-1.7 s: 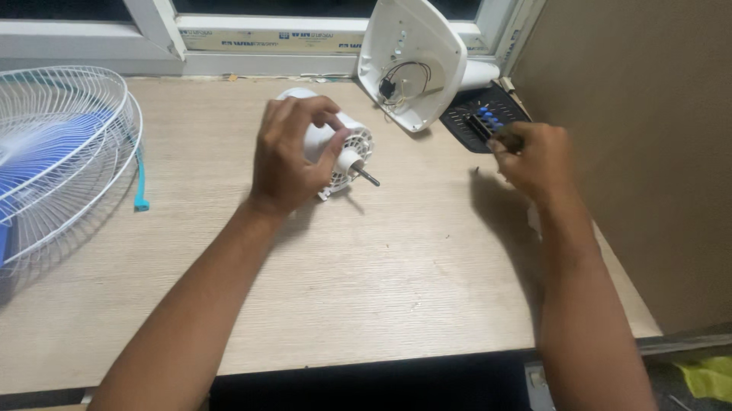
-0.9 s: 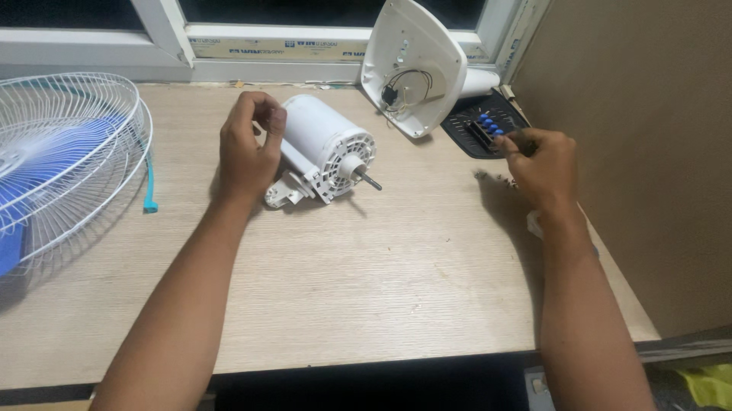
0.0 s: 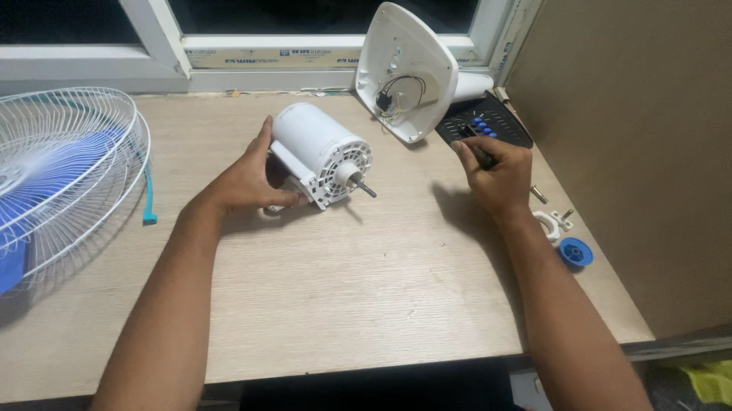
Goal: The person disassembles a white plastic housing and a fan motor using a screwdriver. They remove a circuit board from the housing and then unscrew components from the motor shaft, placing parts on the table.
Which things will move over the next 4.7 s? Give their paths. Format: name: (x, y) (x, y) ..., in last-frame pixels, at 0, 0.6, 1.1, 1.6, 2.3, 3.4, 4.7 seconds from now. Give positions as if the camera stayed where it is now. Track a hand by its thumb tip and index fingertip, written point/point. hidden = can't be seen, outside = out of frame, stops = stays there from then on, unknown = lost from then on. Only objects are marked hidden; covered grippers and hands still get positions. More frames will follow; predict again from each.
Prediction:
white fan motor: (320, 152) (337, 145) (347, 137) (339, 136) (320, 148) (310, 142) (296, 125)
green-handled screwdriver: (482, 155) (455, 171) (414, 189) (400, 188) (389, 181) (387, 169) (360, 171)
left hand: (305, 209)/(265, 114) (326, 177)/(283, 101) (345, 172)/(297, 104) (345, 163)/(287, 95) (331, 167)/(285, 104) (327, 159)/(269, 107) (320, 159)/(264, 109)
right hand: (457, 142)/(461, 141) (431, 160)/(432, 154) (399, 193)/(388, 174) (384, 185)/(375, 178) (379, 176)/(364, 179) (373, 161)/(372, 153) (350, 171)/(349, 161)

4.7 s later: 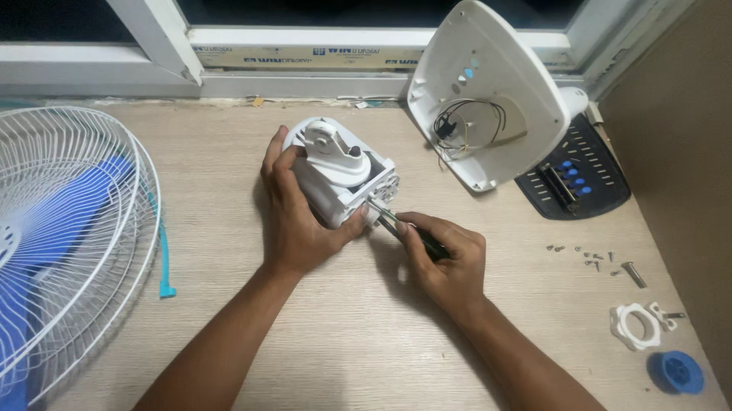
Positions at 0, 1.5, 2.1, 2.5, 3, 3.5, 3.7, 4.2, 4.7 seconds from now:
white fan motor: (340, 174) (350, 186) (361, 196) (358, 207) (362, 219) (362, 228) (352, 215) (356, 207) (365, 204)
green-handled screwdriver: (414, 231) (407, 238) (433, 236) (455, 253) (472, 239) (581, 56) (612, 92) (443, 119) (400, 121)
left hand: (366, 208)/(300, 145) (367, 213)/(309, 145) (374, 217)/(332, 142) (347, 185)/(342, 173) (330, 142)/(351, 168) (407, 264)/(337, 186) (346, 261)/(340, 137) (328, 234)/(369, 120) (389, 135)/(400, 106)
right hand: (402, 229)/(401, 215) (395, 230)/(401, 223) (419, 229)/(431, 229) (423, 237)/(450, 245) (441, 221)/(460, 218) (563, 55)/(521, 74) (551, 116)/(551, 72) (433, 127)/(436, 59) (396, 142)/(377, 87)

